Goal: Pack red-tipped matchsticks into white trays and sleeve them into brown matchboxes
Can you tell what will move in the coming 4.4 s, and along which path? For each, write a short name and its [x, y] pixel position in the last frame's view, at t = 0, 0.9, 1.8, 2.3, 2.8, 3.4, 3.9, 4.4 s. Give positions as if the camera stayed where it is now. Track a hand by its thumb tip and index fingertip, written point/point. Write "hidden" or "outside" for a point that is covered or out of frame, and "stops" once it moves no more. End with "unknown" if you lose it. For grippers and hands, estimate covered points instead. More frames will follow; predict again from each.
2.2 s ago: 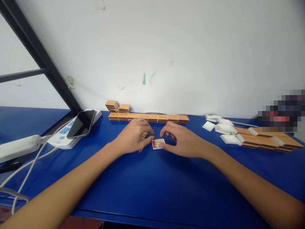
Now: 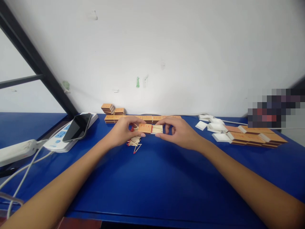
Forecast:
brown matchbox sleeve: [145, 128] [149, 130] [149, 132] [150, 132] [150, 132] [152, 136] [149, 131] [149, 132]
left hand: [147, 136]/[146, 125] [150, 137]/[149, 127] [153, 138]/[151, 135] [154, 138]/[153, 132] [153, 138]/[152, 132] [158, 140]/[158, 134] [152, 138]/[150, 127] [152, 139]/[149, 128]
right hand: [157, 135]/[156, 127] [156, 126]/[156, 129] [155, 129]/[155, 128] [155, 126]/[155, 129] [155, 127]/[154, 127] [157, 126]/[154, 118] [155, 127]/[153, 127] [152, 130]/[156, 132]

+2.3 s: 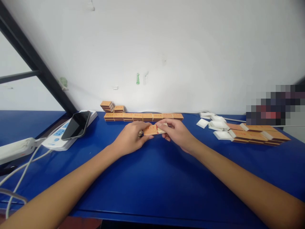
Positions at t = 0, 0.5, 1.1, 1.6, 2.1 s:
left hand: [154, 136]/[153, 130] [153, 136]/[153, 130] [158, 138]/[159, 132] [152, 136]/[150, 125] [152, 137]/[149, 126]
right hand: [156, 124]/[155, 127] [155, 125]/[154, 125] [158, 123]/[154, 116] [155, 125]/[154, 125] [152, 128]/[156, 130]

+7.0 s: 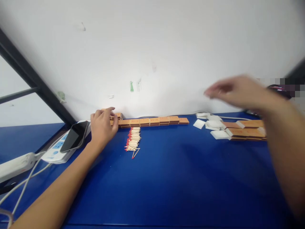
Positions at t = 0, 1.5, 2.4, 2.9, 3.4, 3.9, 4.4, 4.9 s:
white matchbox tray: [117, 116] [128, 125] [137, 133] [145, 139] [138, 131] [136, 130] [136, 130] [143, 136]
pinch of red-tipped matchsticks: hidden [135, 155] [141, 159] [146, 140] hidden hidden hidden hidden
pinch of red-tipped matchsticks: hidden hidden hidden hidden [137, 153] [134, 157] [133, 159] [144, 137]
left hand: [116, 116]/[116, 109] [130, 130]/[129, 124] [139, 139]/[137, 130] [150, 149]/[146, 137] [141, 137]/[138, 128] [139, 134]/[136, 127] [139, 135]/[135, 128] [146, 145]/[142, 132]
right hand: [210, 92]/[207, 100] [137, 156]/[133, 158] [143, 157]/[147, 159] [149, 138]/[150, 141] [144, 148]/[146, 148] [140, 153]/[142, 156] [139, 156]/[140, 159] [151, 134]/[151, 137]

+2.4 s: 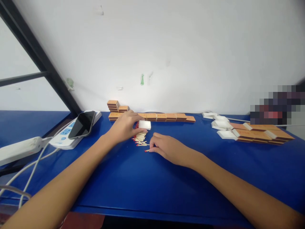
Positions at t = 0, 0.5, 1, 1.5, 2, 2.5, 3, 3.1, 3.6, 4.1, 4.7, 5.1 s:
white matchbox tray: [145, 125] [154, 131] [146, 123] [145, 122] [144, 122] [151, 129] [146, 123] [146, 122] [145, 124] [152, 131] stops
pinch of red-tipped matchsticks: [148, 151] [154, 133] hidden hidden hidden hidden hidden hidden hidden hidden hidden hidden
pinch of red-tipped matchsticks: hidden hidden [145, 145] [142, 148] [140, 150] [153, 129] hidden hidden hidden hidden hidden hidden
pinch of red-tipped matchsticks: hidden hidden hidden hidden hidden hidden hidden [142, 143] [150, 141] [154, 129] hidden hidden
left hand: [147, 131]/[145, 122] [159, 141]/[155, 129] [149, 129]/[146, 120] [147, 126]/[144, 120] [147, 127]/[143, 120] [154, 137]/[150, 125] [149, 129]/[146, 120] [149, 127]/[145, 120] [147, 129]/[144, 121] [155, 140]/[151, 128] [157, 139]/[153, 128] [157, 141]/[154, 130]
right hand: [150, 149]/[154, 151] [157, 131]/[158, 134] [152, 140]/[154, 141] [148, 145]/[150, 148] [146, 148]/[147, 151] [159, 127]/[160, 130] [149, 140]/[149, 140] [146, 144]/[146, 143] [157, 142]/[157, 145] [161, 129]/[161, 131] [162, 131]/[160, 131] [161, 134]/[160, 135]

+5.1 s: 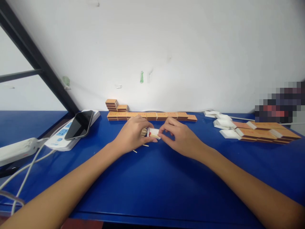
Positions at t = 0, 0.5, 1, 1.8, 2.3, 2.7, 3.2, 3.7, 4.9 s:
white matchbox tray: [153, 133] [146, 124] [145, 123] [150, 128] [144, 122] [141, 121] [151, 130] [147, 125] [144, 123]
red-tipped matchstick: [145, 145] [145, 145] [135, 147] [152, 127] hidden hidden hidden hidden hidden
red-tipped matchstick: hidden hidden hidden hidden hidden [137, 144] [147, 155] [147, 155] hidden
left hand: [158, 142]/[154, 130] [149, 128]/[144, 121] [148, 127]/[144, 120] [154, 136]/[150, 124] [146, 125]/[143, 119] [143, 124]/[140, 117] [154, 138]/[151, 127] [150, 129]/[146, 122] [147, 126]/[143, 119]
right hand: [162, 134]/[160, 135] [151, 145]/[152, 143] [139, 147]/[141, 151] [158, 125]/[158, 128] [146, 138]/[147, 138] [148, 138]/[148, 140] [161, 129]/[161, 131] [154, 145]/[153, 143] [144, 145]/[147, 147]

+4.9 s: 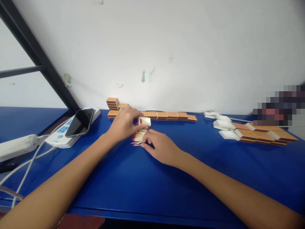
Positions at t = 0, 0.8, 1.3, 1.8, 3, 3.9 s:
white matchbox tray: [144, 122] [144, 122] [154, 129] [152, 128] [151, 129] [145, 120]
pinch of red-tipped matchsticks: [138, 144] [141, 142] [154, 129] [153, 128] hidden hidden
left hand: [147, 125]/[144, 118] [146, 126]/[143, 118] [157, 137]/[153, 126] [156, 135]/[152, 125] [155, 136]/[151, 125] [147, 124]/[144, 118]
right hand: [144, 144]/[147, 145] [149, 139]/[150, 142] [158, 127]/[157, 129] [157, 127]/[156, 129] [158, 126]/[158, 128] [142, 142]/[141, 143]

